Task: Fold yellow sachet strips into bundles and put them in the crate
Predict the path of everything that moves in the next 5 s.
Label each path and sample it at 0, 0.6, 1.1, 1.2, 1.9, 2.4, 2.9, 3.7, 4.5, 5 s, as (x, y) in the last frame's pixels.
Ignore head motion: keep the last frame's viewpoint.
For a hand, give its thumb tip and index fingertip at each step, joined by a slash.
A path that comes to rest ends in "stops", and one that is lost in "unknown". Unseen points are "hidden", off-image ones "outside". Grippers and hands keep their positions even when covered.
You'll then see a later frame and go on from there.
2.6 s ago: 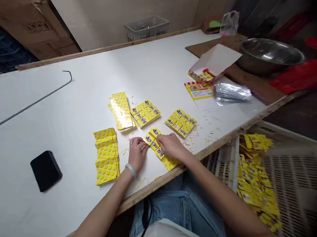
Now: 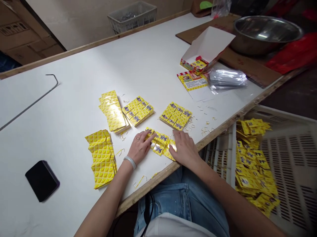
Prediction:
yellow sachet bundle with purple print: (161, 144) (164, 152) (178, 167) (179, 169) (199, 187) (189, 172) (194, 172) (155, 146) (156, 145) (150, 146)
left hand: (149, 143)/(156, 134) (155, 146)/(157, 137) (150, 153)/(160, 143) (152, 155)/(162, 144) (177, 169)/(177, 152) (178, 164)/(175, 148) (172, 163)/(154, 130) (148, 145)/(152, 144) (149, 151)/(155, 142) (148, 146)/(149, 144)
right hand: (171, 144)/(173, 132) (172, 147)/(171, 128) (186, 164)/(187, 147) (187, 166)/(188, 148) (218, 183)/(207, 157) (210, 174)/(193, 147) (206, 168)/(199, 142) (161, 146)/(159, 143) (158, 148)/(155, 138) (152, 150)/(149, 139)

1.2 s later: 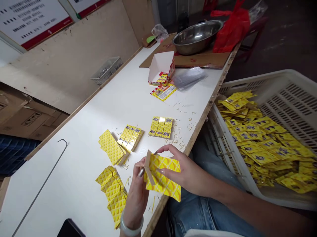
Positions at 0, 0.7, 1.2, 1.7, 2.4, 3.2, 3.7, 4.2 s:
yellow sachet bundle with purple print: (161, 175) (170, 184) (164, 175) (171, 173) (152, 162) (152, 161) (149, 164) (150, 161)
left hand: (139, 172)/(145, 159) (154, 176)/(154, 161) (156, 171)/(150, 159) (150, 173)/(130, 153) (147, 164)/(150, 161) (149, 169)/(150, 158) (147, 165)/(149, 162) (142, 165)/(145, 162)
right hand: (162, 170)/(160, 154) (173, 174)/(167, 156) (172, 170)/(165, 151) (177, 165)/(170, 145) (158, 159)/(155, 157) (155, 163)/(150, 155) (151, 167)/(146, 158) (162, 154)/(160, 140)

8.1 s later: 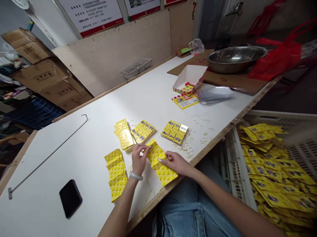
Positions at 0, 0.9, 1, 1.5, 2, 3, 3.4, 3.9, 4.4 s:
yellow diamond-pattern strip: (160, 163) (163, 160) (163, 160) (166, 163) (160, 153) (161, 154) (162, 155) stops
yellow sachet strip with purple print: (174, 131) (174, 131) (174, 131) (174, 131) (174, 131) (174, 131) (174, 131) (174, 132) (161, 144)
left hand: (149, 147)/(149, 148) (156, 152)/(158, 153) (156, 152)/(158, 153) (157, 153)/(159, 152) (163, 161)/(164, 161) (161, 161)/(162, 162) (157, 156)/(157, 152) (153, 154)/(153, 149) (157, 143)/(152, 132)
right hand: (160, 158)/(163, 161) (160, 149)/(158, 149) (160, 148)/(158, 149) (159, 142)/(160, 144) (169, 157)/(164, 153) (161, 153)/(162, 155) (181, 131)/(181, 122) (174, 131)/(171, 129) (161, 146)/(159, 141)

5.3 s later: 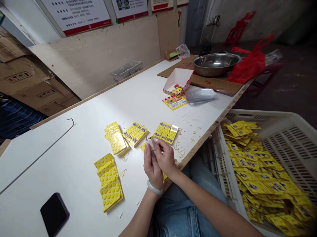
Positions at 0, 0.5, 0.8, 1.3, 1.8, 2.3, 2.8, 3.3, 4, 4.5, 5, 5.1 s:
yellow diamond-pattern strip: (155, 160) (155, 160) (155, 160) (155, 160) (153, 160) (148, 163) (145, 163) (143, 164) (140, 164) (139, 162) stops
yellow sachet strip with purple print: (152, 145) (159, 144) (163, 144) (170, 147) (162, 145) (151, 150) (148, 149) (148, 148) (148, 150) (152, 151) stops
left hand: (156, 155)/(149, 145) (156, 150)/(148, 144) (157, 149)/(151, 141) (167, 162)/(167, 172) (153, 153)/(147, 146) (149, 152)/(151, 153) (148, 153)/(150, 154) (161, 168)/(153, 158) (154, 159)/(154, 159) stops
right hand: (155, 142)/(155, 150) (163, 142)/(167, 137) (161, 145)/(163, 148) (170, 142)/(169, 146) (159, 142)/(161, 146) (149, 146)/(152, 146) (148, 149)/(151, 148) (147, 148)/(151, 147) (150, 150)/(151, 145) (157, 158)/(160, 152) (157, 158)/(156, 158) (158, 157)/(157, 157)

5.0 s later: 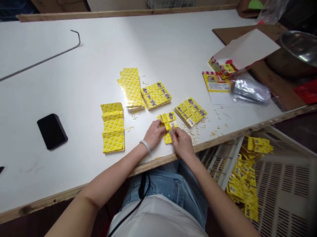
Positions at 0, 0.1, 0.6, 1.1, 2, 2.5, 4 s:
yellow sachet strip with purple print: (170, 122) (170, 122) (169, 123) (169, 122) (168, 123) (169, 124) (170, 131)
left hand: (166, 132)/(169, 130) (166, 131)/(168, 131) (168, 128)/(169, 126) (166, 128)/(168, 122) (168, 127)/(169, 121) (166, 128)/(168, 122) (163, 130)/(166, 123)
right hand: (173, 133)/(170, 132) (174, 133)/(171, 132) (174, 133)/(172, 127) (173, 134)/(171, 124) (172, 133)/(172, 123) (173, 134)/(170, 134) (171, 136)/(171, 129)

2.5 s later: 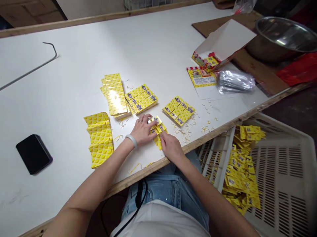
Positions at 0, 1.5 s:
yellow sachet strip with purple print: (158, 127) (160, 135)

